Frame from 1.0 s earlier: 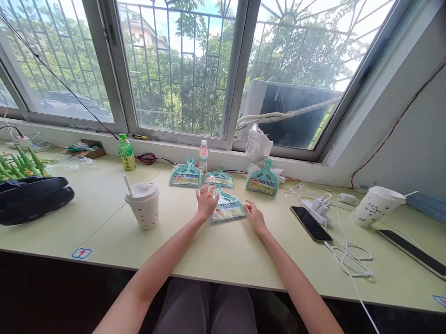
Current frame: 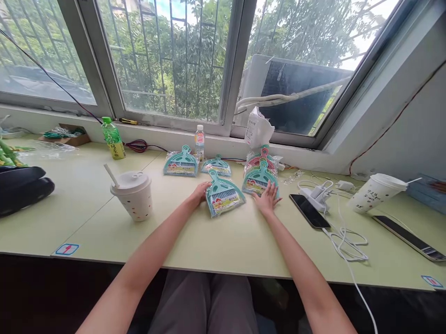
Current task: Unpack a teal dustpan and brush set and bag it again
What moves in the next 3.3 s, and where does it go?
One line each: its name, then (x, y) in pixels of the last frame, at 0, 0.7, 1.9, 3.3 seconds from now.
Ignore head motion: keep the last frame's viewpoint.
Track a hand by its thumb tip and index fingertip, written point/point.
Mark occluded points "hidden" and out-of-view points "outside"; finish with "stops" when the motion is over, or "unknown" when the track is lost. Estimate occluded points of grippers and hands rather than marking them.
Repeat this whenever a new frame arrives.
stack of bagged dustpan sets: (261, 177) (263, 168) (263, 165) (261, 165)
right hand: (254, 190)/(268, 180) (255, 177)/(273, 171) (256, 176)/(283, 176) (258, 180)/(278, 174)

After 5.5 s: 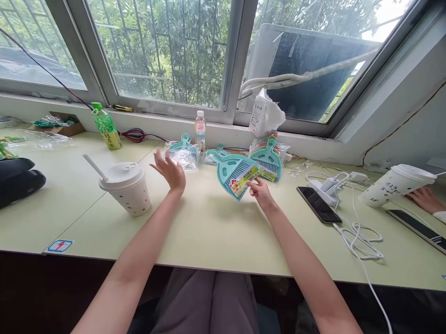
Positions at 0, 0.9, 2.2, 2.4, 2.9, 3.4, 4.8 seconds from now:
teal dustpan: (235, 173) (223, 198) (224, 199) (223, 199) (225, 199) (231, 204) (230, 192)
teal hand brush: (236, 173) (223, 199) (224, 201) (223, 201) (225, 201) (231, 203) (271, 196)
colorful paper label: (245, 179) (266, 198) stops
clear plastic bag: (183, 160) (191, 174) stops
stack of bagged dustpan sets: (267, 161) (267, 161) (266, 150) (264, 153) stops
left hand: (185, 162)/(176, 152) (215, 178)/(218, 177) (208, 176)/(212, 180) (208, 175)/(211, 180) (217, 181)/(215, 185) (220, 184)/(217, 190) (213, 180)/(210, 187)

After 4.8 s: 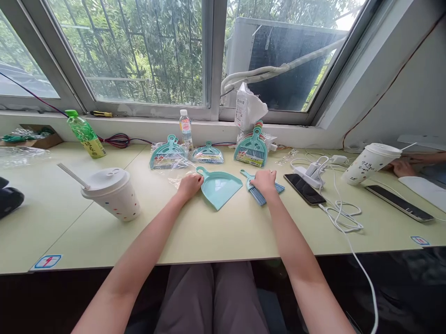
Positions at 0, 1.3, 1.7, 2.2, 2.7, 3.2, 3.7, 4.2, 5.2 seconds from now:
teal dustpan: (220, 187) (231, 192) (230, 189) (228, 190) (225, 188) (223, 184) stops
teal hand brush: (261, 186) (233, 193) (231, 190) (229, 190) (226, 188) (224, 184) stops
stack of bagged dustpan sets: (252, 149) (252, 149) (250, 151) (252, 144) (252, 143) (252, 140) (252, 143) (250, 147) (250, 147)
left hand: (203, 177)/(200, 185) (208, 187)/(213, 188) (206, 183)/(214, 185) (205, 181)/(213, 181) (203, 178)/(210, 179) (203, 179)/(210, 178) (205, 178)/(211, 177) (205, 171)/(204, 174) (217, 183)/(214, 178)
right hand: (254, 180)/(257, 180) (219, 188)/(221, 187) (244, 167)/(243, 162) (257, 159)/(248, 151) (257, 159)/(253, 158) (253, 156)/(254, 145) (251, 155)/(254, 144) (247, 186)/(245, 179) unknown

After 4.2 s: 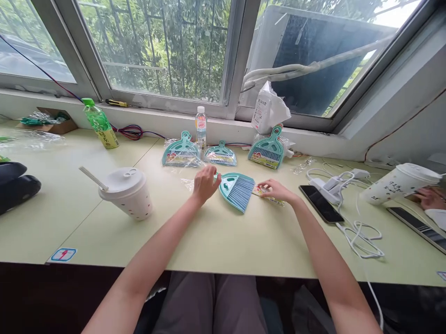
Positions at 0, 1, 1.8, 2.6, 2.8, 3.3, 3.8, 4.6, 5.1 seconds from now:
teal dustpan: (236, 189) (237, 188) (239, 196) (237, 178) (237, 177) (239, 180) (236, 178) (231, 180) (232, 179)
teal hand brush: (237, 189) (237, 190) (239, 197) (237, 179) (238, 178) (240, 181) (236, 178) (232, 180) (232, 179)
colorful paper label: (267, 195) hidden (242, 209) (244, 189) (245, 189) (249, 192) (243, 186) (231, 183) (231, 182)
left hand: (219, 176)/(217, 178) (231, 190)/(227, 184) (239, 197)/(237, 189) (229, 185)/(223, 173) (230, 184)/(224, 173) (235, 190)/(228, 177) (230, 189)/(223, 177) stops

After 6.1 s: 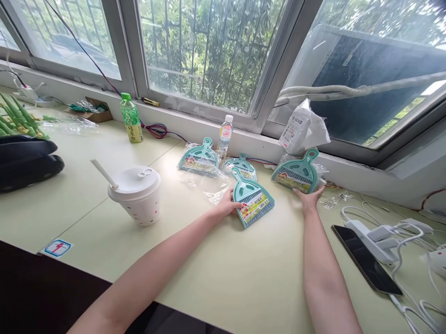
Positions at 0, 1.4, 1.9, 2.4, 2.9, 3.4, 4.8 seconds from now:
teal dustpan: (251, 199) (264, 198) (261, 197) (258, 204) (259, 199) (264, 194) (265, 193)
teal hand brush: (252, 199) (265, 198) (262, 197) (259, 204) (260, 199) (265, 194) (267, 194)
colorful paper label: (254, 207) (272, 204) (269, 203) (268, 209) (268, 206) (272, 202) (274, 206)
clear plastic bag: (212, 187) (217, 176) (228, 190) (220, 185) (231, 165) (245, 166) (256, 182)
stack of bagged dustpan sets: (297, 173) (319, 192) stops
left hand: (246, 206)/(240, 191) (214, 192)/(220, 197) (225, 197)/(228, 204) (221, 194)/(217, 195) (224, 184)/(226, 183) (227, 176)/(213, 165) (258, 206)/(258, 200)
right hand: (295, 186)/(326, 184) (273, 204)/(277, 199) (270, 204)/(274, 198) (269, 209)/(271, 202) (269, 207)/(273, 199) (273, 205)/(276, 199) (272, 206)/(279, 206)

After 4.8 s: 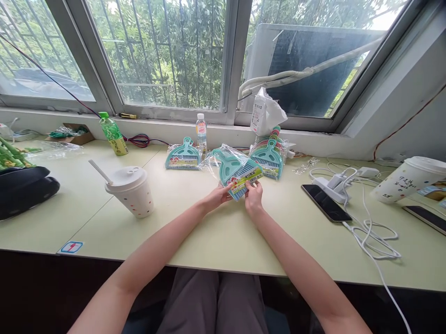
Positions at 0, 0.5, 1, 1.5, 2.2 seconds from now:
teal dustpan: (238, 171) (238, 169) (232, 170) (234, 171) (228, 171)
teal hand brush: (239, 172) (239, 169) (234, 170) (236, 171) (229, 171)
colorful paper label: (246, 180) (245, 177) (241, 177) (241, 178) (232, 176)
left hand: (232, 182)/(234, 178) (235, 182)/(237, 179) (234, 185)/(236, 182) (237, 188)/(237, 183) (222, 183)/(226, 179)
right hand: (245, 180)/(252, 179) (246, 177)/(252, 175) (241, 178)/(244, 175) (242, 179)/(244, 175) (257, 173)/(254, 172)

